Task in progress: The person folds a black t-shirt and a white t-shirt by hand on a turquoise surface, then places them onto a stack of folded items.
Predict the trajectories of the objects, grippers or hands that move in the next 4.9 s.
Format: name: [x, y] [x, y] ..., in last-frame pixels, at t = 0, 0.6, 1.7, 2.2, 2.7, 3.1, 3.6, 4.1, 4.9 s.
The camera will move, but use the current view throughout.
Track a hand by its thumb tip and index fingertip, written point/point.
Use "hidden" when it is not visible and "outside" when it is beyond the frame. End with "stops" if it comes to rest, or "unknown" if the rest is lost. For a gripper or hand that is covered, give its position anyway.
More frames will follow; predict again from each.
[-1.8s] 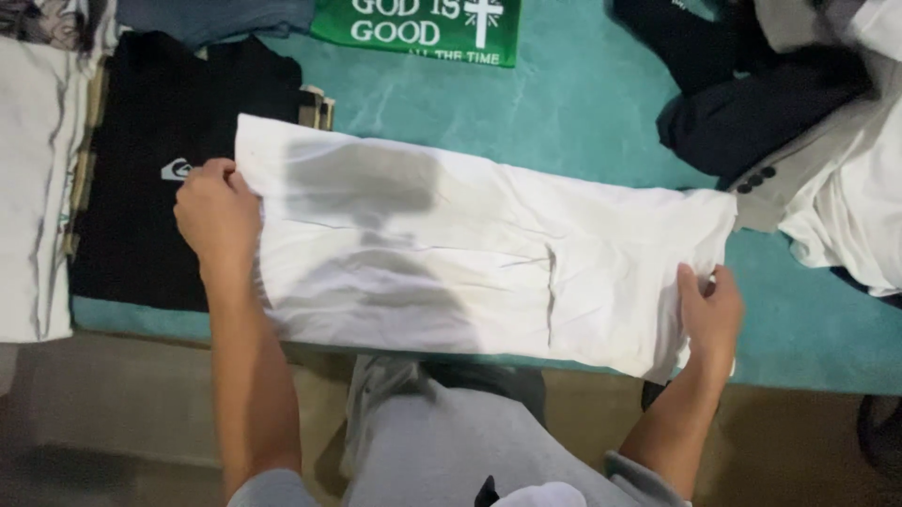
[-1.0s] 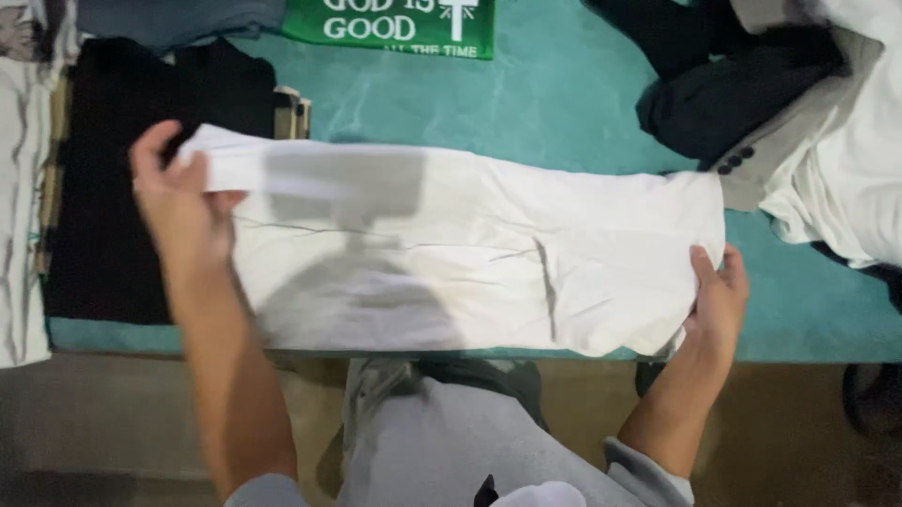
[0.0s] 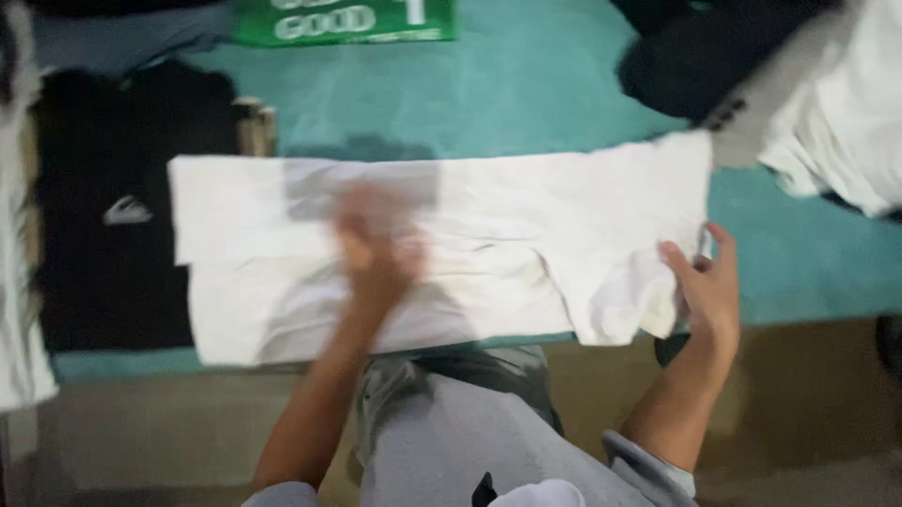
white t-shirt: [444, 251] [421, 249] [436, 247] [422, 251] [424, 253] [431, 241] [439, 245] [377, 252] [534, 214]
left hand: [415, 235]/[407, 203] [574, 319]/[601, 302] [571, 293]/[596, 277] [553, 227]/[557, 208] [436, 207]/[428, 185] [179, 252]/[140, 250] [205, 220]/[174, 221] [126, 228]/[100, 214] [582, 279]/[586, 258]
right hand: [665, 250]/[705, 230] [680, 324]/[682, 299] [703, 258]/[701, 266] [677, 216]/[695, 213] [539, 262]/[555, 224] [536, 261]/[551, 209] [537, 260]/[552, 210] [497, 259]/[513, 207] [585, 242]/[667, 193]

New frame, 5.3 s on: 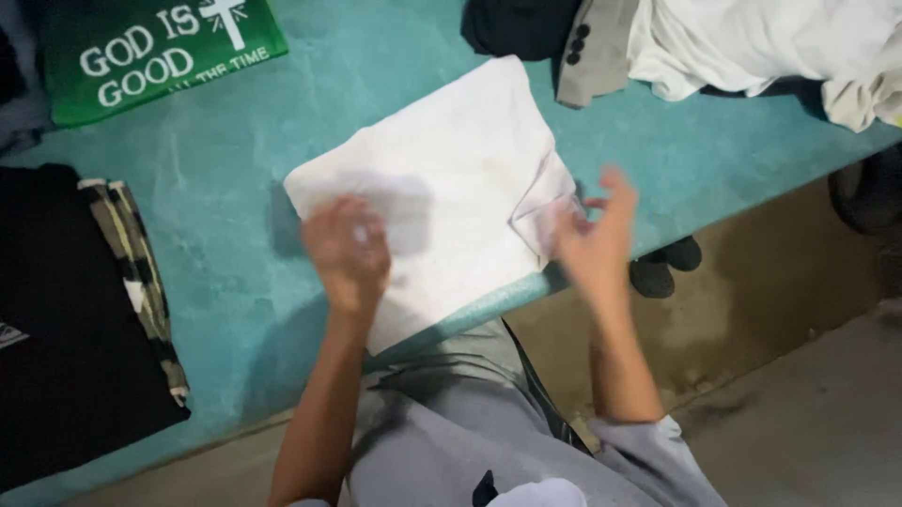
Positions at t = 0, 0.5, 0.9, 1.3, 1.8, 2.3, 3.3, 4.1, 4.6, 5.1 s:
white t-shirt: [437, 200] [444, 203] [434, 210] [408, 207] [323, 127] [345, 194] [362, 183] [429, 202] [405, 214] [340, 256]
left hand: [374, 220]/[367, 208] [339, 226]/[294, 204] [317, 214]/[278, 194] [282, 183]/[236, 150] [205, 149]/[191, 112] [266, 322]/[277, 292] [306, 314]/[310, 300] [372, 298]/[364, 279] [338, 251]/[316, 244] [323, 385]/[307, 395]
right hand: [553, 218]/[599, 173] [611, 222]/[616, 227] [471, 158]/[468, 132] [459, 145]/[451, 98] [433, 69]/[424, 42] [488, 256]/[480, 242] [519, 216]/[524, 217] [601, 195]/[603, 202] [473, 216]/[494, 176] [368, 184]/[371, 158]

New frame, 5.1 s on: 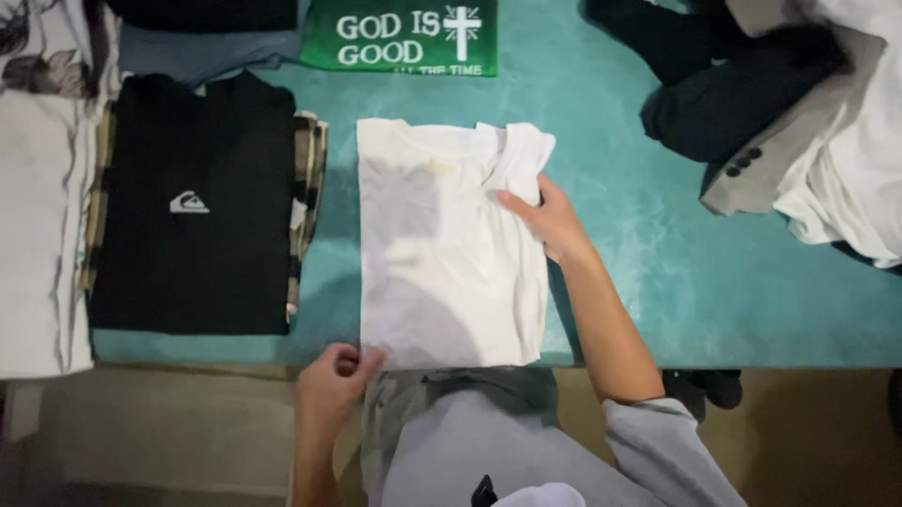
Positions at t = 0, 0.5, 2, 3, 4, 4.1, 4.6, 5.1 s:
white t-shirt: [451, 246] [394, 218] outside outside hidden hidden hidden hidden
left hand: [375, 350]/[353, 352] [300, 280]/[266, 257] outside [35, 388]/outside [675, 248]/[684, 237] [695, 254]/[708, 240] [662, 236]/[669, 230] [639, 219]/[644, 213]
right hand: [500, 199]/[507, 179] [480, 214]/[474, 191] [88, 204]/[105, 185] [66, 234]/[94, 174] [710, 305]/[710, 295] [724, 321]/[726, 313] [692, 172]/[749, 152] [719, 183]/[758, 166]

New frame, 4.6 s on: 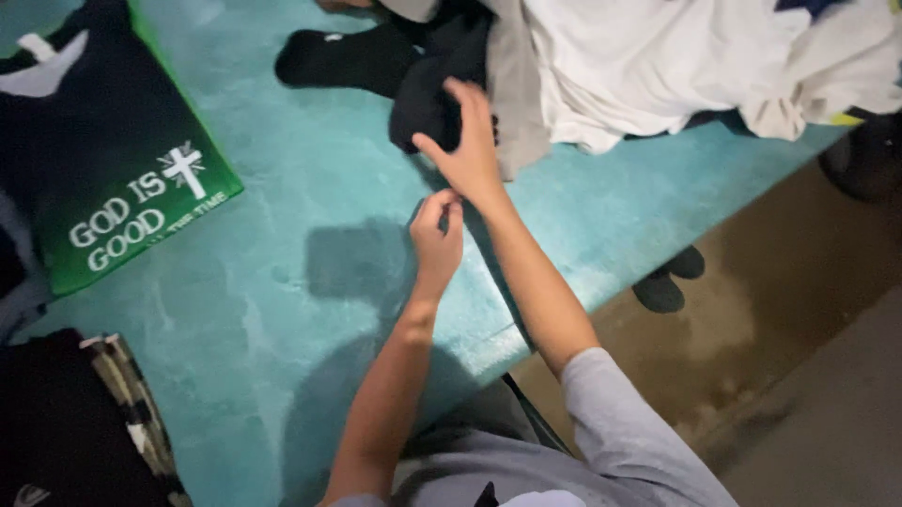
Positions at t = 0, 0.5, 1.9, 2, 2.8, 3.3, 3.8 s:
black t-shirt with graffiti print: hidden hidden outside [368, 148] [237, 307] [262, 263] [205, 239]
left hand: [454, 203]/[454, 194] [431, 200]/[432, 192] [400, 41]/[399, 4] [300, 171]/[288, 147] [216, 342]/[184, 332] [248, 316]/[184, 295] [101, 312]/[81, 287]
right hand: [429, 139]/[455, 92] [480, 118]/[492, 85] [436, 135]/[462, 82] [442, 104]/[466, 47] [314, 301]/[272, 270] [385, 206]/[367, 176] [347, 201]/[327, 165]

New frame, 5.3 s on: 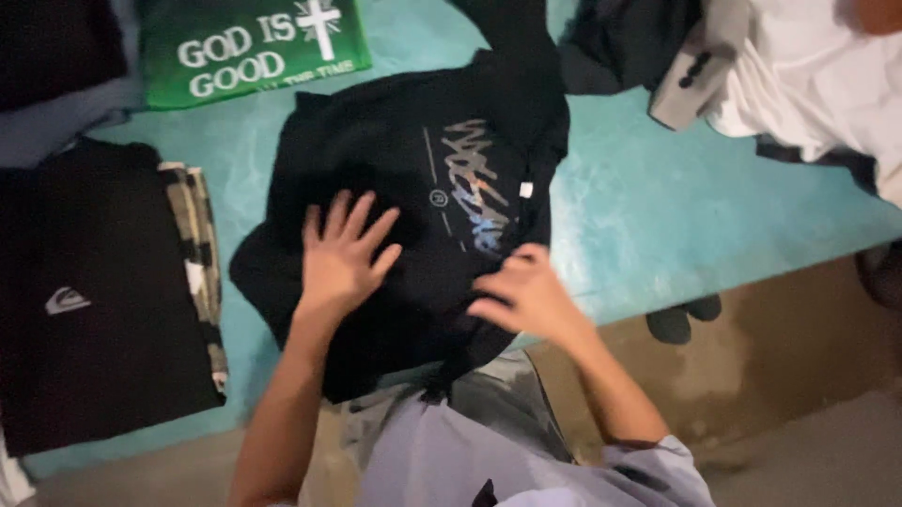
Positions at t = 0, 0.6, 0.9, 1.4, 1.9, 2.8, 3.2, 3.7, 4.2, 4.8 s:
black t-shirt with graffiti print: [409, 218] [427, 222] [435, 220] [445, 231] [438, 230] [444, 239] [443, 234] [450, 234] [453, 233] [469, 260]
left hand: [391, 246]/[384, 207] [385, 251]/[369, 215] [461, 241]/[444, 207] [475, 238]/[479, 198] [295, 242]/[259, 223] [311, 194]/[307, 163] [325, 199]/[319, 164] [359, 202]/[332, 168] [333, 205]/[309, 176] [206, 203]/[213, 191]
right hand: [476, 313]/[482, 290] [527, 257]/[541, 233] [502, 265]/[547, 198] [530, 286]/[546, 242] [528, 272]/[547, 228] [364, 194]/[362, 168] [365, 195]/[366, 178] [371, 194]/[371, 186] [413, 171]/[414, 164] [518, 198]/[545, 180]

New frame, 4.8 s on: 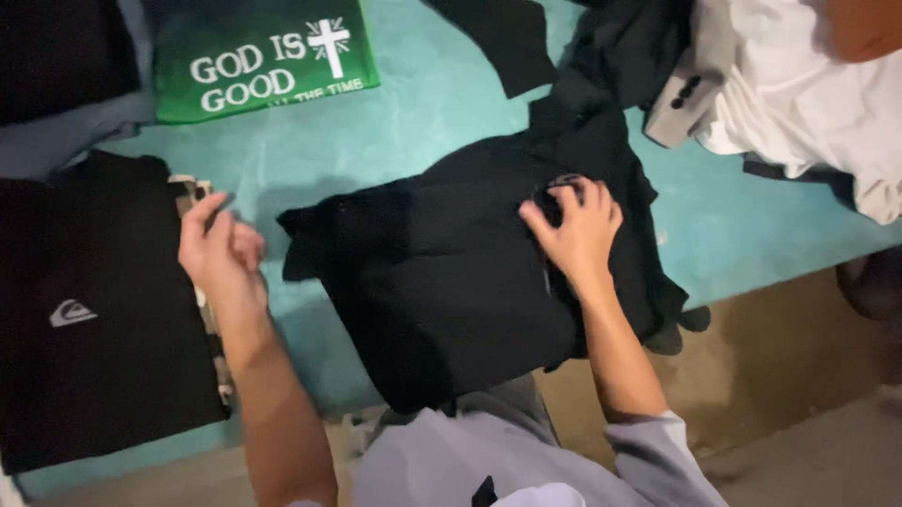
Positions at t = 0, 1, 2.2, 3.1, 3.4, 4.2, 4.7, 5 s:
black t-shirt with graffiti print: [479, 268] [447, 229] [473, 268] [441, 3] [423, 155] [420, 179] [418, 218] [430, 221]
left hand: [223, 210]/[229, 199] [283, 141]/[247, 84] [341, 276]/[341, 254] [142, 94]/[103, 75] [254, 258]/[234, 251] [423, 213]/[416, 179] [416, 213]/[403, 172] [426, 220]/[413, 188]
right hand: [528, 207]/[554, 190] [573, 45]/[577, 49] [564, 229]/[585, 198] [750, 89]/[794, 60] [602, 267]/[607, 266] [596, 324]/[613, 308] [629, 229]/[634, 231] [650, 196]/[660, 194]

